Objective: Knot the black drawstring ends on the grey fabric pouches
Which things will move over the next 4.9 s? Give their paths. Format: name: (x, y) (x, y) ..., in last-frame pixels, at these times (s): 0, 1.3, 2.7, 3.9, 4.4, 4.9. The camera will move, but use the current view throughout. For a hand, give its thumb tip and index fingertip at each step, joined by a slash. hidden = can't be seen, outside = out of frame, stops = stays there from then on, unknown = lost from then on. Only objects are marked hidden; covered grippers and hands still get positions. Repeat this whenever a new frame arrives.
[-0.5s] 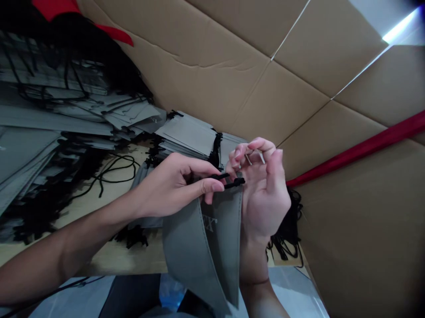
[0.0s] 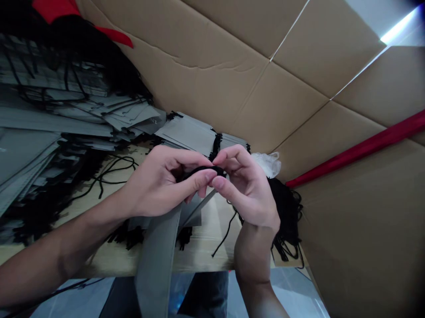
grey INTEX drawstring pouch: (158, 261) (155, 257) (167, 255) (161, 262) (161, 263) (163, 260)
grey INTEX drawstring pouch: (199, 208) (202, 229) (203, 227) (209, 213) (209, 215) (212, 215)
left hand: (218, 178)/(213, 187) (220, 189)/(209, 198) (215, 193)/(205, 207) (214, 203)/(208, 210) (214, 204)/(209, 209) (217, 199)/(208, 207)
right hand: (211, 182)/(216, 168) (209, 186)/(216, 172) (210, 194)/(222, 172) (218, 189)/(214, 187) (218, 188)/(214, 186) (236, 178)/(234, 172)

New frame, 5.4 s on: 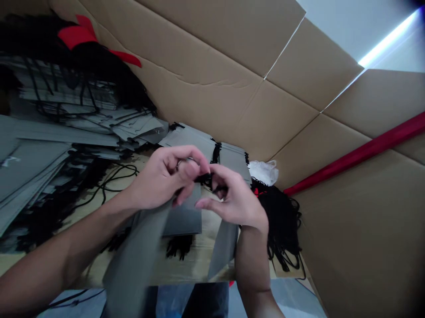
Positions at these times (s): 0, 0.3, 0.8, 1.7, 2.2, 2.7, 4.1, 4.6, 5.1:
grey INTEX drawstring pouch: (136, 256) (107, 246) (189, 200) (198, 192) (196, 203) (189, 201) (181, 232) (181, 232) (180, 242)
grey INTEX drawstring pouch: (224, 246) (207, 242) (223, 224) (217, 223) (219, 227) (224, 239) (217, 248) (209, 240) (214, 240)
left hand: (206, 165)/(206, 174) (113, 96)/(163, 166) (196, 188)/(202, 174) (215, 183)/(219, 178) (214, 182)/(219, 181) (210, 197)/(213, 200) (204, 200)/(200, 202) (208, 203)/(197, 202) (206, 195)/(202, 204)
right hand: (185, 211)/(194, 175) (179, 207)/(198, 206) (209, 186)/(213, 182) (219, 173)/(218, 174) (219, 183)/(221, 182) (220, 197)/(217, 195) (214, 201)/(210, 202) (215, 197)/(213, 198) (219, 195)/(219, 193)

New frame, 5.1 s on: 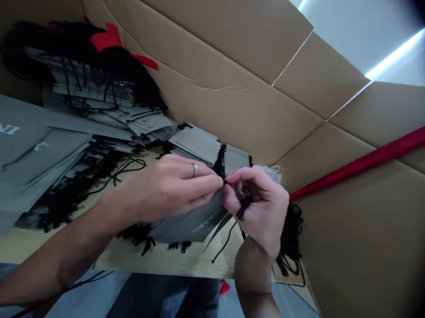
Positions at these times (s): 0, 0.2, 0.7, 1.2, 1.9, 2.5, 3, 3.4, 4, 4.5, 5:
grey INTEX drawstring pouch: (189, 224) (197, 215) (204, 233) (195, 216) (191, 216) (211, 190) (211, 190) (212, 192) (208, 199) (199, 213) (201, 212)
grey INTEX drawstring pouch: (219, 227) (222, 224) (229, 225) (223, 213) (219, 217) (224, 212) (230, 212) (230, 215) (233, 224) (231, 222) (229, 228)
left hand: (215, 185)/(210, 193) (222, 187)/(215, 197) (228, 186)/(230, 191) (222, 178)/(226, 186) (218, 178)/(223, 179) (226, 174)/(230, 173) (221, 173)/(231, 176) (224, 179)/(226, 173) (214, 180)/(221, 190) (223, 182)/(220, 191) (221, 181)/(218, 192)
right hand: (225, 188)/(225, 184) (229, 186)/(230, 185) (237, 187)/(243, 189) (232, 182)/(235, 182) (230, 180)/(236, 181) (235, 177)/(242, 167) (233, 171)/(240, 169) (226, 177)/(232, 180) (219, 189)/(230, 186) (213, 196)/(223, 185) (214, 195)/(224, 191)

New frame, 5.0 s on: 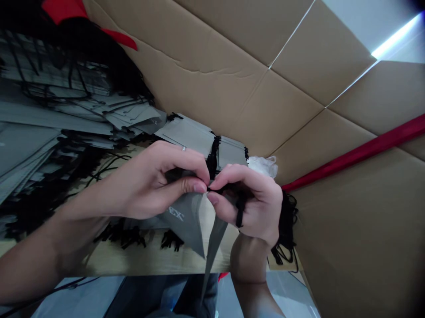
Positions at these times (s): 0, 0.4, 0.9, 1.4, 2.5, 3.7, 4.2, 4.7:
grey INTEX drawstring pouch: (183, 221) (175, 227) (177, 219) (184, 214) (193, 210) (157, 255) (154, 256) (154, 292)
grey INTEX drawstring pouch: (216, 237) (221, 231) (222, 223) (219, 223) (224, 227) (225, 247) (224, 239) (228, 268)
left hand: (207, 181)/(204, 195) (208, 176)/(203, 186) (206, 174)/(200, 183) (205, 172)/(201, 186) (208, 180)/(213, 180) (205, 218)/(180, 235) (207, 204)/(176, 217) (211, 231)/(163, 247)
right hand: (200, 197)/(210, 194) (206, 188)/(217, 180) (216, 176)/(220, 173) (222, 174)/(227, 183) (207, 183)/(213, 183) (203, 229)/(218, 216) (194, 222)/(209, 202) (222, 248)/(222, 213)

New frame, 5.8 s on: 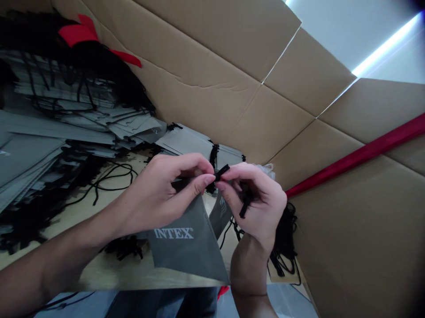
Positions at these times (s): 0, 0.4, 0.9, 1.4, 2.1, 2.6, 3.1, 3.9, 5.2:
grey INTEX drawstring pouch: (185, 238) (193, 235) (191, 229) (210, 254) (173, 239) (176, 240) (173, 247) (166, 241) (171, 239)
grey INTEX drawstring pouch: (221, 212) (218, 211) (218, 212) (223, 211) (213, 218) (207, 216) (208, 217) (205, 217) (210, 227)
left hand: (212, 176)/(211, 185) (215, 179)/(213, 189) (210, 175)/(213, 185) (211, 176)/(215, 179) (203, 179)/(217, 182) (202, 175)/(218, 178) (203, 174)/(218, 180) (208, 180)/(213, 183) (210, 188)/(213, 191)
right hand: (219, 182)/(222, 182) (217, 181)/(219, 180) (220, 179)/(219, 181) (222, 180)/(221, 185) (222, 179)/(219, 184) (222, 176)/(217, 180) (221, 177)/(217, 179) (216, 176)/(209, 180) (223, 184)/(219, 187)

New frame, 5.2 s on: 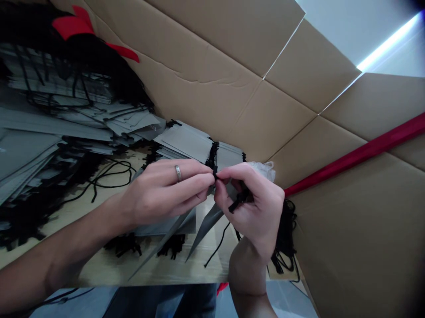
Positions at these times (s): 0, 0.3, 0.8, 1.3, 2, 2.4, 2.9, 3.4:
grey INTEX drawstring pouch: (166, 237) (163, 237) (183, 253) (182, 227) (170, 248) (165, 235) (153, 243) (169, 220)
grey INTEX drawstring pouch: (207, 224) (207, 228) (231, 196) (220, 205) (216, 242) (215, 233) (209, 240) (215, 218)
left hand: (207, 185)/(210, 188) (207, 184)/(212, 189) (216, 183)/(210, 194) (205, 180)/(206, 193) (204, 199)/(193, 220) (201, 191)/(189, 210) (196, 190)/(185, 211) (203, 181)/(201, 192)
right hand: (221, 181)/(217, 184) (222, 183)/(220, 183) (221, 183)/(222, 182) (207, 193)/(210, 184) (208, 208)/(215, 203) (199, 204)/(208, 200) (197, 197)/(208, 193) (214, 174)/(216, 180)

